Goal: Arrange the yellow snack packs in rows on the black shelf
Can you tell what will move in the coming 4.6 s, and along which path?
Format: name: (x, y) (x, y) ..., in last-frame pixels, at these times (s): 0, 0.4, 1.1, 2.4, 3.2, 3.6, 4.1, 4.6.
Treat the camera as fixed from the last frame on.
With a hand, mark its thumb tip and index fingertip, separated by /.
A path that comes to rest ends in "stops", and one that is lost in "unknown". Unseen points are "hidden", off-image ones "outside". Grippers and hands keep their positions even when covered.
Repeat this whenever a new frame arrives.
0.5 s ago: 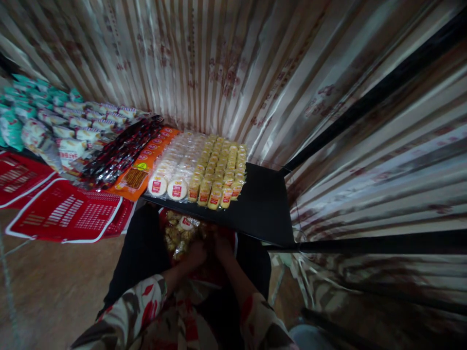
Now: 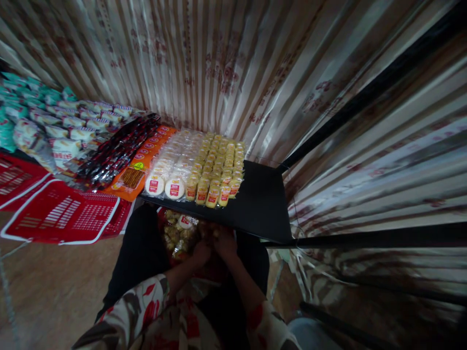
small yellow snack pack: hidden (222, 239) (238, 221) (235, 198) (235, 195) (235, 195) (235, 193) (234, 197)

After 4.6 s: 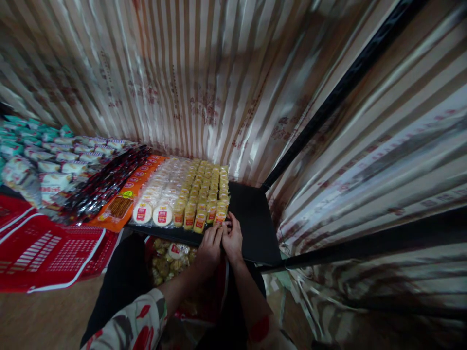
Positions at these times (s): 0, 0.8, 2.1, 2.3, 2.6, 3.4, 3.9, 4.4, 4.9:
right hand: (224, 223)/(228, 214) (222, 199)/(212, 193) (219, 192)/(212, 187) (220, 191)/(213, 184) (220, 190)/(212, 184) (220, 185)/(213, 179) (224, 182)/(219, 175) (229, 220)/(233, 211) (218, 197)/(211, 190)

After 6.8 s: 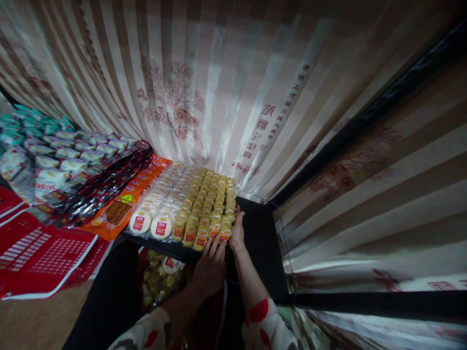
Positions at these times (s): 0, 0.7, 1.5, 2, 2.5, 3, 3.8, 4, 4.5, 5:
round white rice cracker pack: (170, 264) (170, 264) (170, 264) (170, 264) (170, 264) (170, 264) hidden hidden hidden (175, 273)
right hand: (244, 213)/(238, 205) (243, 210)/(232, 201) (242, 199)/(231, 192) (241, 191)/(230, 186) (245, 193)/(235, 186) (255, 253)/(245, 242) (176, 280)/(173, 275) (175, 280)/(173, 271) (174, 280)/(174, 268) (180, 286)/(175, 279)

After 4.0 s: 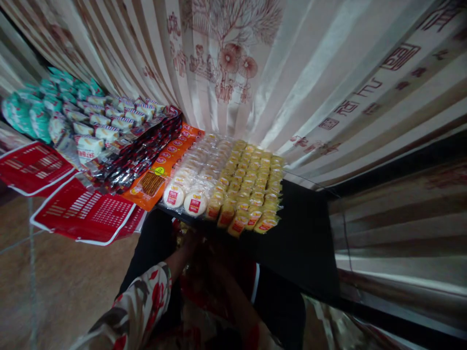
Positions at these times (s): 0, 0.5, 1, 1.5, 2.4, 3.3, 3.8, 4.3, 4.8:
round white rice cracker pack: hidden hidden (209, 251) (202, 266) (175, 256) (184, 210) (194, 205) (195, 203) (190, 203)
right hand: (206, 252)/(204, 243) (205, 252)/(205, 241) (215, 264)/(209, 256) (209, 272)/(206, 262) (180, 261)/(185, 253) (189, 218)/(193, 210) (211, 230)/(208, 219) (195, 229)/(189, 216) (189, 225)/(182, 213)

